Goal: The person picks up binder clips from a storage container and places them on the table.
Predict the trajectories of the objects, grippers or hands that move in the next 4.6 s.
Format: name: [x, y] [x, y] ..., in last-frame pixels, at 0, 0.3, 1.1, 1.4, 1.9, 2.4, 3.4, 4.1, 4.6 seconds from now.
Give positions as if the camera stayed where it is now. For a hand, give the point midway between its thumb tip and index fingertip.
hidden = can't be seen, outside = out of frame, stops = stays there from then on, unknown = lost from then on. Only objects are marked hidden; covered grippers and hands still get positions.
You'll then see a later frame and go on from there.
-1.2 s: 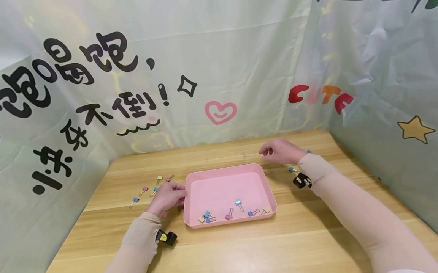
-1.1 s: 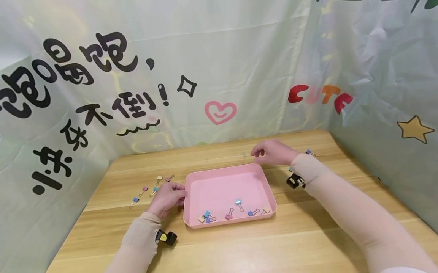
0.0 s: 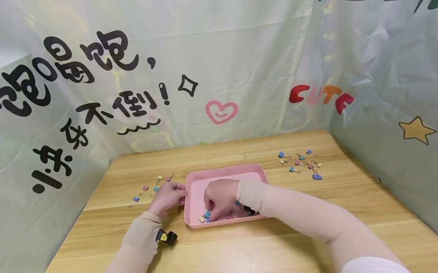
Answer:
teal binder clip: [208, 213] [206, 215] [202, 211] [204, 206] [216, 190] [239, 168] [278, 166] [279, 170] [281, 170]
right hand: [216, 217] [213, 219] [207, 213] [209, 207] [221, 192] [245, 171] [283, 168] [284, 168] [279, 158]

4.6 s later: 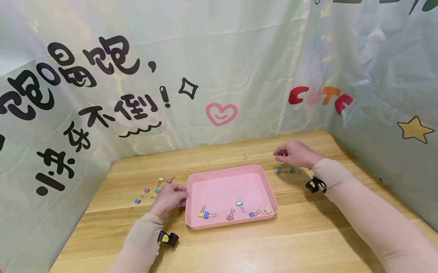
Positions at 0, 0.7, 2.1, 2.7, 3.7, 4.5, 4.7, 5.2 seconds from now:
yellow binder clip: [201, 214] [201, 214] [199, 216] [198, 216] [222, 183] [271, 167] [277, 168] [287, 176]
right hand: [279, 158] [233, 172] [204, 220] [203, 219] [227, 185] [276, 170] [282, 172] [293, 178]

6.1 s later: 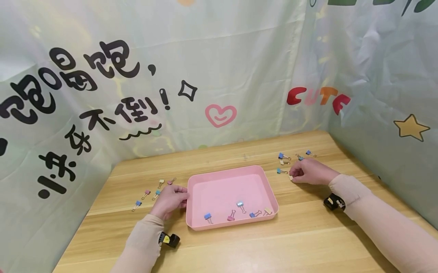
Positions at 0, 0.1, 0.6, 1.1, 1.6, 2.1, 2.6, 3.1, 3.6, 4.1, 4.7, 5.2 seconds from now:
blue binder clip: [208, 217] [208, 217] [208, 217] [208, 217] [208, 217] [208, 217] [208, 216] [207, 214] [206, 210] [204, 208] [213, 187] [238, 164]
right hand: [297, 180] [296, 179] [287, 165] [255, 167] [223, 186] [214, 210] [210, 220] [213, 217] [214, 211] [209, 210] [219, 188] [243, 166]

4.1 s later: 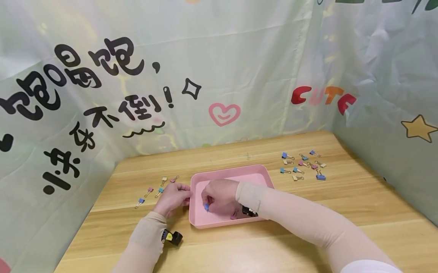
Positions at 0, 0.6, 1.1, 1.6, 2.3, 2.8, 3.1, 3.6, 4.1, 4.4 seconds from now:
blue binder clip: [207, 207] [216, 185] [242, 163] [260, 154] [269, 159] stops
right hand: [212, 209] [222, 187] [247, 165] [264, 157] [274, 161] [274, 153] [275, 152] [278, 169] [273, 180] [274, 182]

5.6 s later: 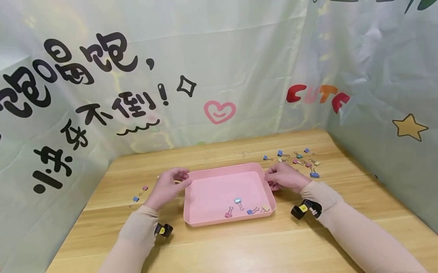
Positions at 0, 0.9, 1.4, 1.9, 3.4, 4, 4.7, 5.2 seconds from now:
yellow binder clip: [266, 208] [266, 208] [266, 208] [266, 208] [243, 180] [177, 165] [143, 181] [140, 183]
left hand: [193, 177] [246, 180] [265, 195] [268, 209] [248, 183] [180, 167] [144, 184] [142, 186]

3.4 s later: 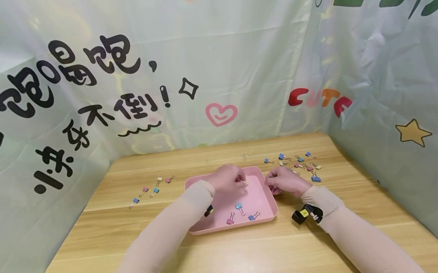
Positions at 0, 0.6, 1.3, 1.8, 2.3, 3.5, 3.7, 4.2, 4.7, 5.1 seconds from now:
yellow binder clip: [244, 183] [178, 166] [143, 182] [140, 184] hidden [142, 185] stops
left hand: [249, 186] [181, 169] [145, 185] [142, 187] [155, 173] [247, 196] [253, 211] [259, 217] stops

